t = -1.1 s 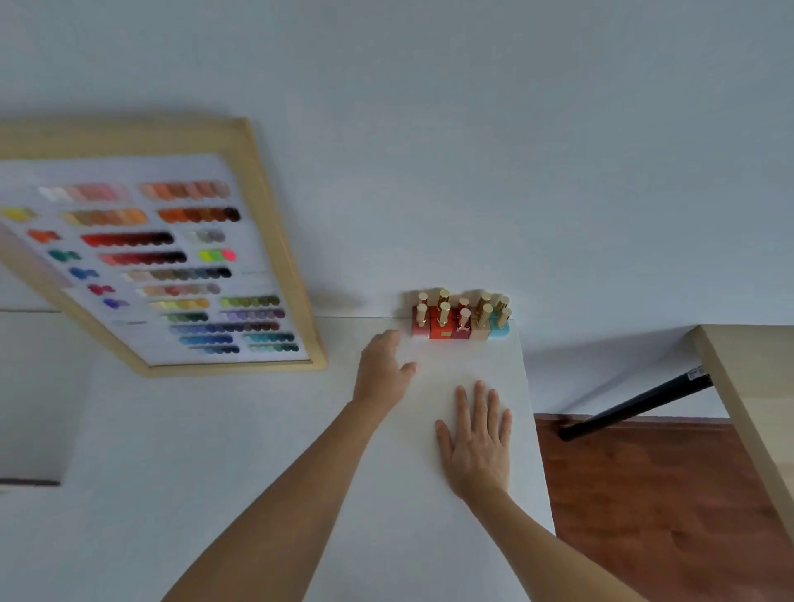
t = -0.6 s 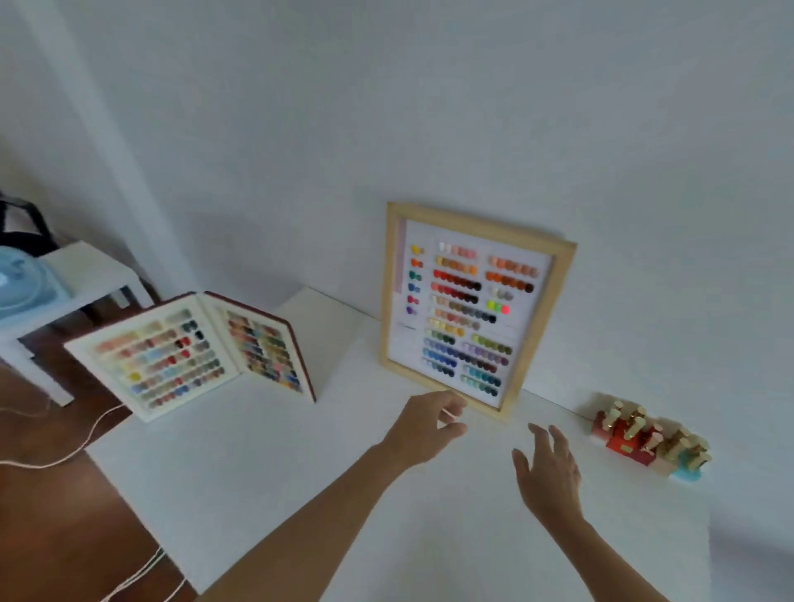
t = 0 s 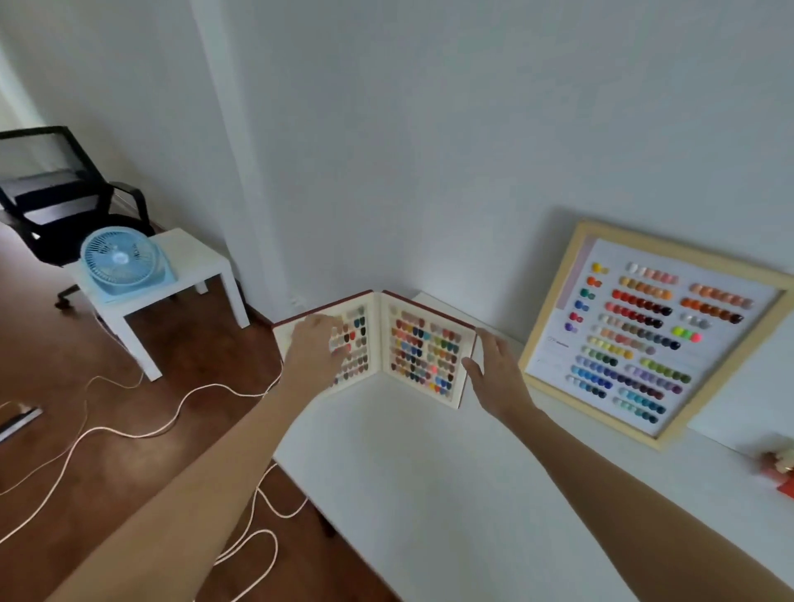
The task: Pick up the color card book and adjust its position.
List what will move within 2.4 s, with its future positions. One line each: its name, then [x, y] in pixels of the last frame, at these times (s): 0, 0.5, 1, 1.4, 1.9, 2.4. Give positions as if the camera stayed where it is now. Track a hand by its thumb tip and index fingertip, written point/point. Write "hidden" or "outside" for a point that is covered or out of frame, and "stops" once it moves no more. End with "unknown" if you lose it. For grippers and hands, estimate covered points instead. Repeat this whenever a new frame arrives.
nail color card book: [376, 344] [376, 343] [403, 310] [433, 279] [446, 282] [446, 283]
left hand: [343, 348]/[340, 327] [312, 315]/[312, 313] [353, 274]/[346, 275] [393, 243]/[390, 247] [408, 244]/[403, 247] [410, 248]/[404, 250]
right hand: [467, 359]/[477, 332] [450, 329]/[455, 334] [475, 296]/[478, 302] [499, 270]/[502, 275] [512, 268]/[514, 271] [512, 272]/[515, 269]

